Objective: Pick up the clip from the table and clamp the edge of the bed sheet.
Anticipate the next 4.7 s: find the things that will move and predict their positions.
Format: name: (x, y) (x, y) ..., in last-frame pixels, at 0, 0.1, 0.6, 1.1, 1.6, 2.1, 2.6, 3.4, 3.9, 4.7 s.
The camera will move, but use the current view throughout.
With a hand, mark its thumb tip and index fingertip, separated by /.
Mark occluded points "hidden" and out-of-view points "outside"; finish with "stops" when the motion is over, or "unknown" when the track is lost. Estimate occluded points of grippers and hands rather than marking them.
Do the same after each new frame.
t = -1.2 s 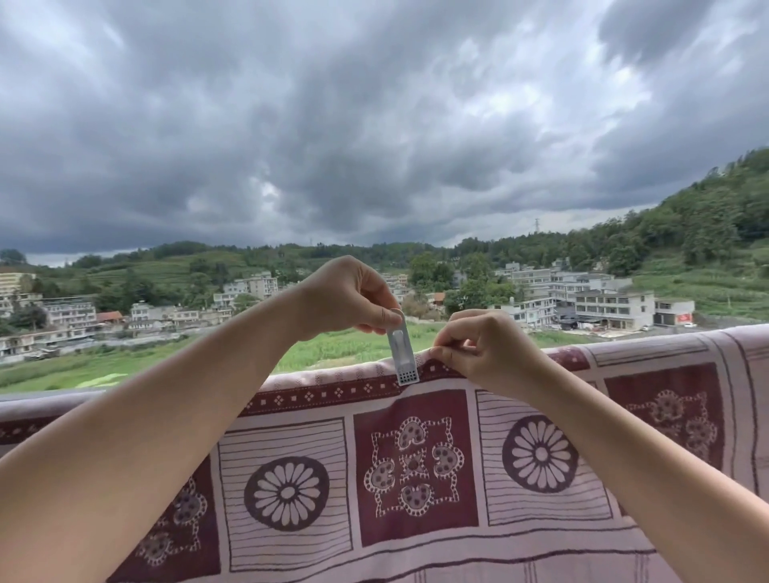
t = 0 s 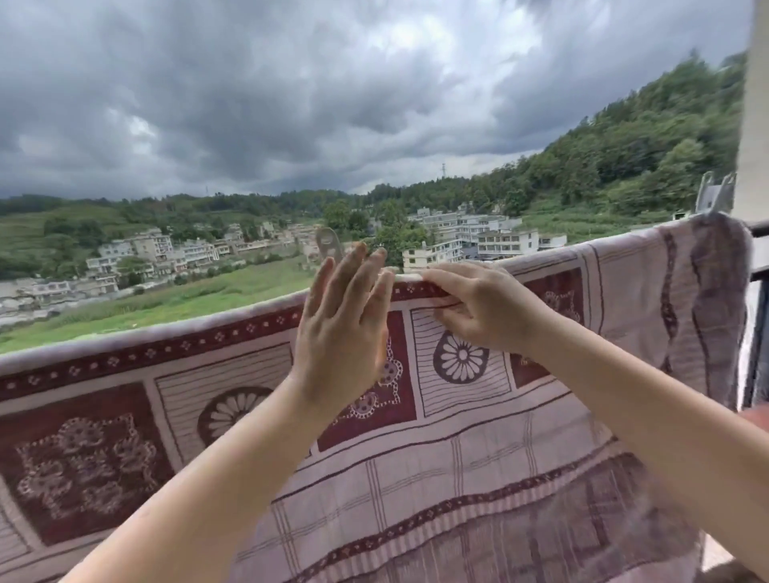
gray plastic clip: hidden hidden hidden outside outside outside outside (296, 553) outside outside
gray plastic clip: hidden hidden outside outside outside outside outside (419, 450) outside outside
left hand: (373, 311)/(378, 271) (421, 337)/(427, 304) outside outside outside outside outside (317, 543)/(262, 509) outside outside
right hand: (431, 308)/(419, 263) (482, 319)/(467, 271) outside outside outside outside outside (428, 440)/(386, 393) outside outside

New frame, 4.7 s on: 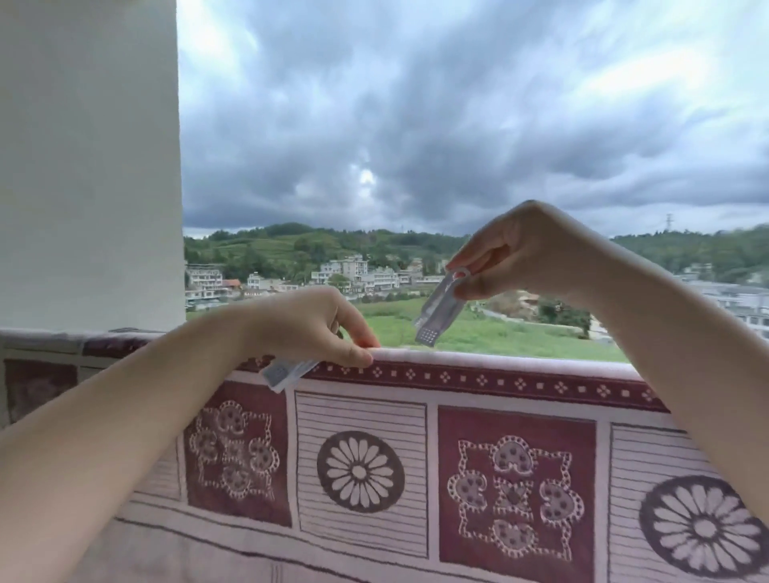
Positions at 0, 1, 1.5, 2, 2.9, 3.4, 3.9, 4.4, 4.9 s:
gray plastic clip: (286, 371) (308, 373) (236, 346) outside outside outside outside outside (7, 305)
gray plastic clip: (441, 308) (369, 323) (372, 331) hidden hidden hidden hidden hidden hidden
left hand: (382, 352)/(388, 350) (377, 322)/(374, 329) (245, 281)/(258, 322) outside outside outside outside outside outside/(5, 281)
right hand: (451, 298)/(440, 271) (380, 298)/(372, 287) (322, 307)/(323, 269) (52, 335)/(82, 322) outside/(8, 335) outside/(11, 326) outside/(12, 325) outside/(11, 319) outside/(15, 316)

